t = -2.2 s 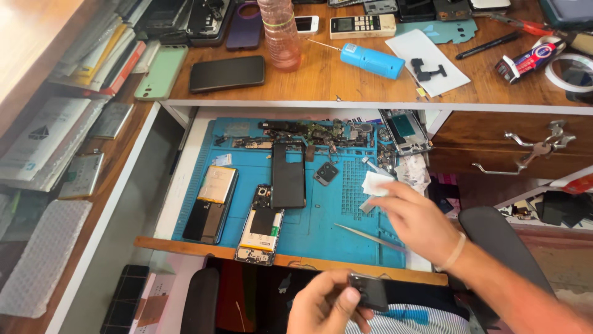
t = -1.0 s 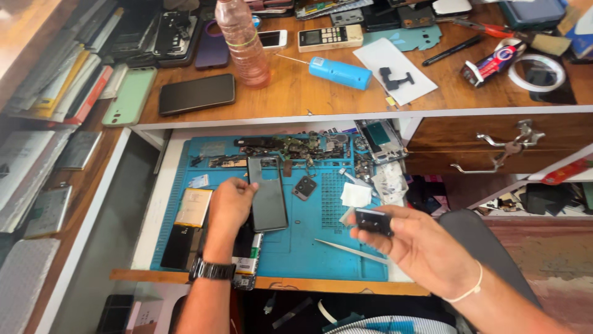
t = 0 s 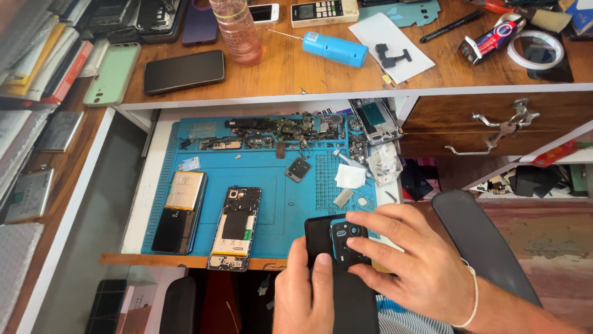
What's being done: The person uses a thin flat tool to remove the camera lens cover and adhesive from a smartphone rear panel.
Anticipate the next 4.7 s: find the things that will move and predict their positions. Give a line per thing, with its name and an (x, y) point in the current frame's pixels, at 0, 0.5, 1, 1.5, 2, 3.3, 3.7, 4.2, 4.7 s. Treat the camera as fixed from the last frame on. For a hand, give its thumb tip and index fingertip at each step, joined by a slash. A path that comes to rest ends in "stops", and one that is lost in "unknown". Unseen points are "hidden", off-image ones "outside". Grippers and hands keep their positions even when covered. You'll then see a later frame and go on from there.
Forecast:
black smartphone rear panel: (344, 283) (351, 294) (354, 297) (351, 294) (357, 291) (363, 289) (364, 289) (365, 289) (375, 292)
black camera lens cover: (350, 243) (355, 249) (357, 252) (357, 249) (355, 248) (353, 244) (354, 244) (355, 245) (359, 251)
left hand: (323, 256)/(323, 235) (342, 266)/(332, 246) (342, 268)/(334, 251) (342, 266)/(332, 247) (346, 269)/(329, 246) (355, 272)/(332, 235) (355, 272)/(333, 235) (357, 272)/(337, 234) (371, 287)/(360, 256)
right hand: (356, 271)/(354, 241) (360, 279)/(361, 247) (360, 283)/(361, 253) (374, 264)/(372, 237) (373, 267)/(361, 257) (378, 271)/(372, 251) (380, 273)/(377, 262) (381, 271)/(374, 268) (390, 272)/(397, 278)

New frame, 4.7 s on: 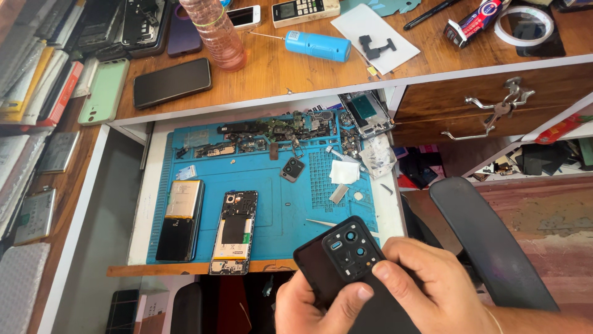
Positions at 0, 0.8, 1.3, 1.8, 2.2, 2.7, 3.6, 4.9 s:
black smartphone rear panel: (369, 289) (364, 291) (342, 280) (349, 284) (353, 289) (366, 285) (375, 292) (375, 323)
black camera lens cover: (351, 250) (351, 248) (324, 241) (333, 249) (343, 252) (358, 249) (371, 250) (348, 269)
left hand: (364, 285)/(353, 254) (352, 273)/(345, 242) (318, 250)/(367, 234) (315, 256)/(383, 246) (325, 254)/(379, 241) (343, 275)/(347, 267) (362, 292)/(356, 270) outside
right hand: (383, 268)/(392, 273) (377, 279)/(391, 274) (362, 315)/(348, 296) (355, 326)/(355, 302) (375, 277)/(377, 228) (381, 270)/(377, 230) (380, 261)/(376, 223) (363, 293)/(345, 265)

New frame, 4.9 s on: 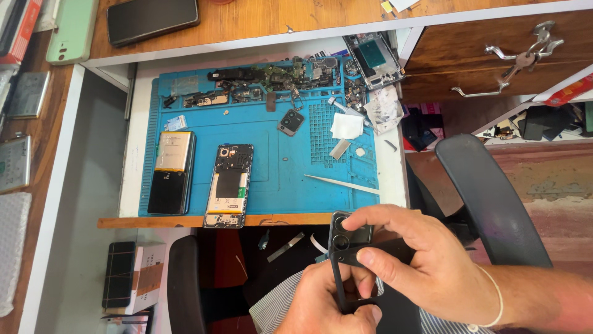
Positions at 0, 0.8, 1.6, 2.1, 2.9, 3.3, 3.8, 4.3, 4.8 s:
black camera lens cover: (352, 232) (355, 231) (358, 227) (357, 230) (357, 226) (359, 222) (354, 229) (354, 228) (359, 222)
left hand: (373, 313)/(356, 300) (373, 310)/(356, 298) (373, 308)/(352, 296) (371, 309)/(352, 296) (370, 304)/(354, 293) (368, 302)/(351, 290) (368, 304)/(345, 296) (365, 304)/(343, 294) (364, 301)/(359, 282)
right hand: (367, 257)/(349, 228) (373, 258)/(356, 227) (374, 256)/(360, 223) (373, 260)/(358, 228) (372, 253)/(359, 221) (374, 250)/(361, 216) (368, 255)/(355, 223) (368, 256)/(355, 224) (374, 252)/(364, 218)

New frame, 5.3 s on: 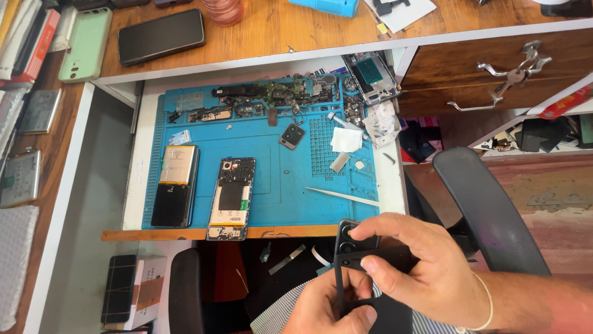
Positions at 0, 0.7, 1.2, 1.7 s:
left hand: (370, 314)/(366, 295) (366, 314)/(356, 300) (367, 313)/(357, 300) (368, 312)/(352, 304)

